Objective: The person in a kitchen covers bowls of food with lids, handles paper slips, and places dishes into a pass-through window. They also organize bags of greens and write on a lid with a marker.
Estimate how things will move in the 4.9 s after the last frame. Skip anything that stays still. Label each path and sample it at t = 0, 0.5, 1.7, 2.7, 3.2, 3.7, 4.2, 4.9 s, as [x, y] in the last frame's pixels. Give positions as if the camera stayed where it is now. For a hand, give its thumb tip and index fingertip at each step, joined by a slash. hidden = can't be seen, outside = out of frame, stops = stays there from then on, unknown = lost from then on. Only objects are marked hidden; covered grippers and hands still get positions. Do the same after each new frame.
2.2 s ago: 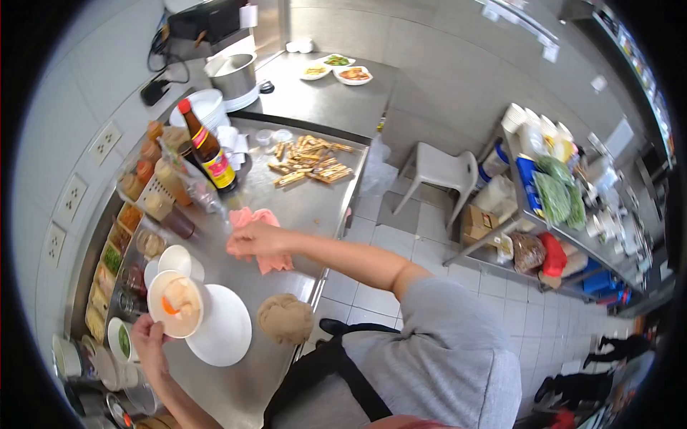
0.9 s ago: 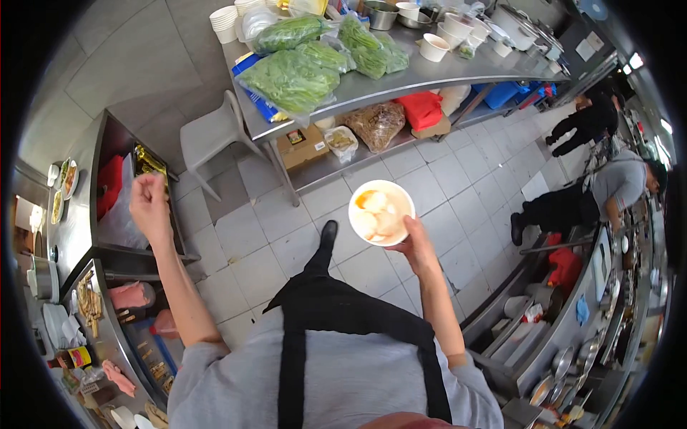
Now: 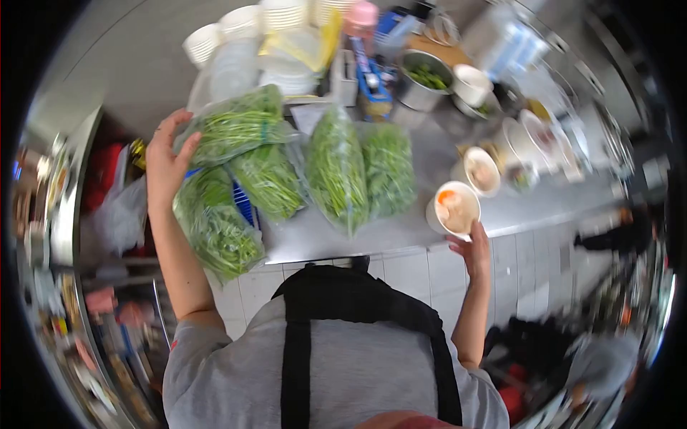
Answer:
paper bowl of dumplings with orange sauce: [454, 209] [441, 187] stops
large clear plastic lid: hidden hidden [181, 89] [375, 55] [457, 63] [220, 56] [260, 63] [218, 74]
yellow and clear plastic bag of lids: [301, 45] [301, 45] [301, 45] [301, 45] [301, 45] [298, 39] [319, 27] [317, 30]
left hand: [196, 134]/[188, 114] [129, 216]/[140, 225] [178, 108]/[179, 103] [307, 44]/[316, 22] [249, 65]/[221, 34] [214, 66]/[213, 52] [244, 82]/[250, 79] [231, 74]/[247, 58]
right hand: [477, 220]/[467, 217] [420, 75]/[411, 72] [218, 96]/[221, 92] [369, 44]/[352, 50] [482, 62]/[481, 45] [295, 61]/[284, 47] [298, 59]/[280, 47] [304, 57]/[292, 45]

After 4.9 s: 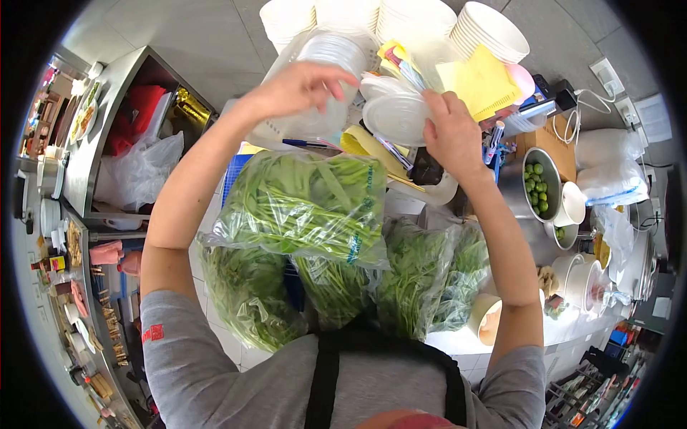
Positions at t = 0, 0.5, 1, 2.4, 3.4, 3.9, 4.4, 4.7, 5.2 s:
paper bowl of meat dumplings: [528, 308] [528, 308] [528, 308] [528, 308] [530, 329] [528, 327] [527, 334] [535, 333] [535, 333]
clear round plastic lid: [397, 118] [390, 141] [396, 134] [545, 309] [531, 329] [530, 327] [529, 334] [536, 333] [536, 333]
yellow and clear plastic bag of lids: [456, 80] [436, 84] [438, 85] [431, 90] stops
left hand: [320, 104]/[351, 86] [285, 117]/[289, 102] [309, 109]/[309, 85] [529, 265]/[536, 256] [533, 318]/[534, 313] [527, 319]/[528, 311] [531, 304]/[541, 283] [475, 215]/[477, 202] [481, 219]/[497, 190]
right hand: [431, 123]/[424, 99] [435, 152]/[413, 130] [423, 164]/[412, 136] [553, 315]/[555, 304] [545, 331]/[551, 318] [518, 343]/[541, 317] [530, 333]/[547, 311] [516, 240]/[519, 224] [502, 346]/[515, 339]

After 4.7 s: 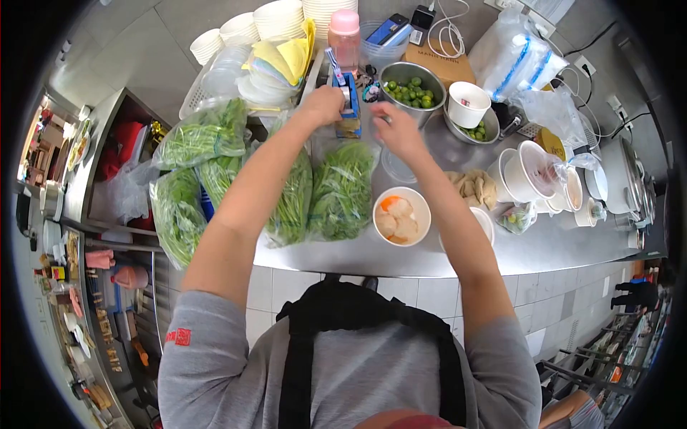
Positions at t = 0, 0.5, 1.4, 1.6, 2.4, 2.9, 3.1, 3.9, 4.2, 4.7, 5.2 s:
paper bowl of dumplings with orange sauce: [401, 216] [401, 216] [401, 216] [401, 216] [401, 216] [401, 216] [401, 216] [401, 216] [401, 216] [402, 216] [414, 195]
paper bowl of meat dumplings: [479, 227] [479, 227] [479, 227] [479, 227] [479, 232] [478, 231] [481, 234] [542, 245] [544, 234] stops
clear round plastic lid: [480, 226] [480, 226] [480, 226] [480, 226] [478, 231] [477, 230] [479, 233] [545, 243] [550, 233] stops
clear round plastic lid: [398, 164] [398, 164] [398, 164] [398, 164] [398, 164] [398, 164] [398, 164] [398, 164] [398, 164] [404, 157] [414, 193]
left hand: [337, 121]/[335, 111] [338, 119]/[343, 92] [439, 194]/[438, 192] [440, 216]/[440, 212] [482, 200]/[483, 186] [481, 208]/[485, 197] [484, 228]/[497, 212] [439, 207]/[456, 172] [306, 111]/[310, 87] [383, 205]/[382, 197] [396, 190]/[395, 186]
right hand: [373, 121]/[373, 109] [372, 205]/[384, 192] [490, 262]/[496, 263] [483, 252]/[484, 254] [504, 237]/[503, 224] [498, 234]/[502, 220] [493, 233]/[498, 219] [557, 256]/[560, 254] [564, 235]/[574, 236] [432, 149]/[434, 148] [432, 230]/[424, 223]

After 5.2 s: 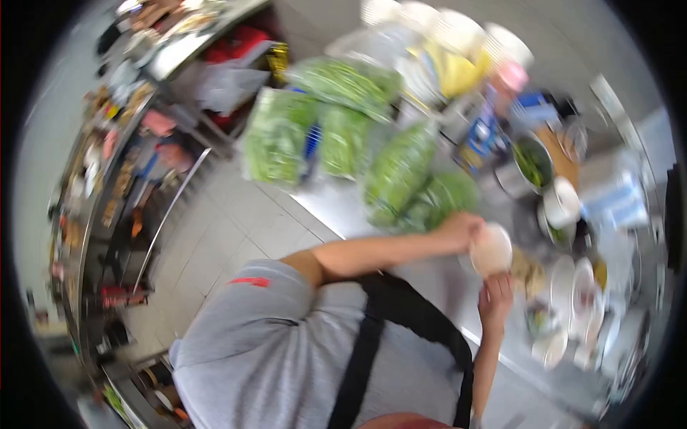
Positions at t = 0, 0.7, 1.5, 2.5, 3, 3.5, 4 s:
paper bowl of dumplings with orange sauce: [488, 250] [482, 242] [478, 251] [478, 251] [478, 251] [512, 288] [514, 304]
clear round plastic lid: [492, 249] [482, 241] [480, 251] [480, 251] [480, 251] [516, 285] [517, 305]
small plastic bag of limes: [540, 319] [540, 319] [540, 319] [540, 319] [540, 319] [546, 320] [523, 321]
left hand: [482, 237]/[483, 233] [476, 234]/[477, 231] [470, 148]/[468, 139] [505, 166]/[507, 164] [481, 210]/[484, 210] [524, 283]/[531, 280] [518, 311]/[522, 301]
right hand: [488, 286]/[488, 278] [471, 260]/[495, 234] [484, 139]/[492, 139] [469, 262]/[473, 265] [494, 288]/[498, 294] [548, 319]/[551, 322] [526, 339]/[541, 335]

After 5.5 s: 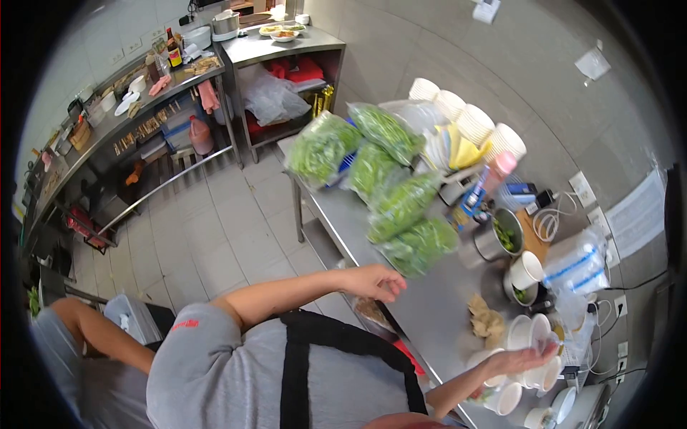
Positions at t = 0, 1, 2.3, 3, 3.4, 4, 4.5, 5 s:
white paper order slip: hidden hidden outside outside [385, 21] [303, 89] [337, 143] [405, 179]
left hand: [393, 300]/[404, 288] [249, 99]/[258, 96] outside outside [387, 34]/[393, 38] [303, 85]/[310, 92] [334, 138]/[348, 143] [395, 172]/[406, 173]
right hand: [540, 350]/[557, 345] [394, 30]/[405, 22] outside outside [373, 26]/[376, 24] [290, 98]/[296, 103] [338, 241]/[341, 239] [470, 224]/[466, 226]

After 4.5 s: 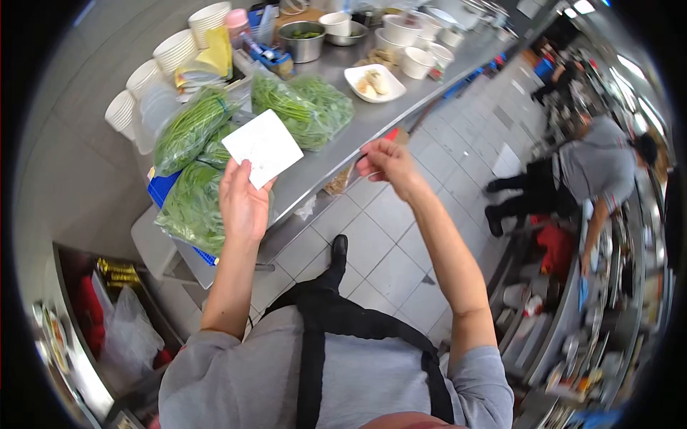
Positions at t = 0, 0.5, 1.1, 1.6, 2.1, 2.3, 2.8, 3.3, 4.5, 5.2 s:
white paper order slip: [262, 148] [296, 83] [323, 99] [334, 90] [426, 81] [432, 66] [421, 68] [432, 63] hidden hidden
white square dish of food: [375, 83] [375, 83] [375, 83] [375, 83] [375, 83] [375, 83] [375, 82] [384, 80] [176, 404] [104, 405]
left hand: [245, 160]/[250, 142] [283, 95]/[282, 86] [320, 107]/[311, 101] [327, 95]/[318, 88] [424, 84]/[414, 78] [435, 87]/[425, 86] [401, 90]/[376, 102] [407, 93]/[380, 95] [206, 421]/[193, 425] [118, 420]/[116, 421]
right hand: [369, 151]/[362, 151] [311, 52]/[306, 59] [277, 60]/[277, 64] [334, 52]/[329, 59] [426, 64]/[421, 62] [430, 53]/[430, 52] [420, 55]/[418, 54] [420, 38]/[410, 37] [75, 294]/[94, 301] unknown

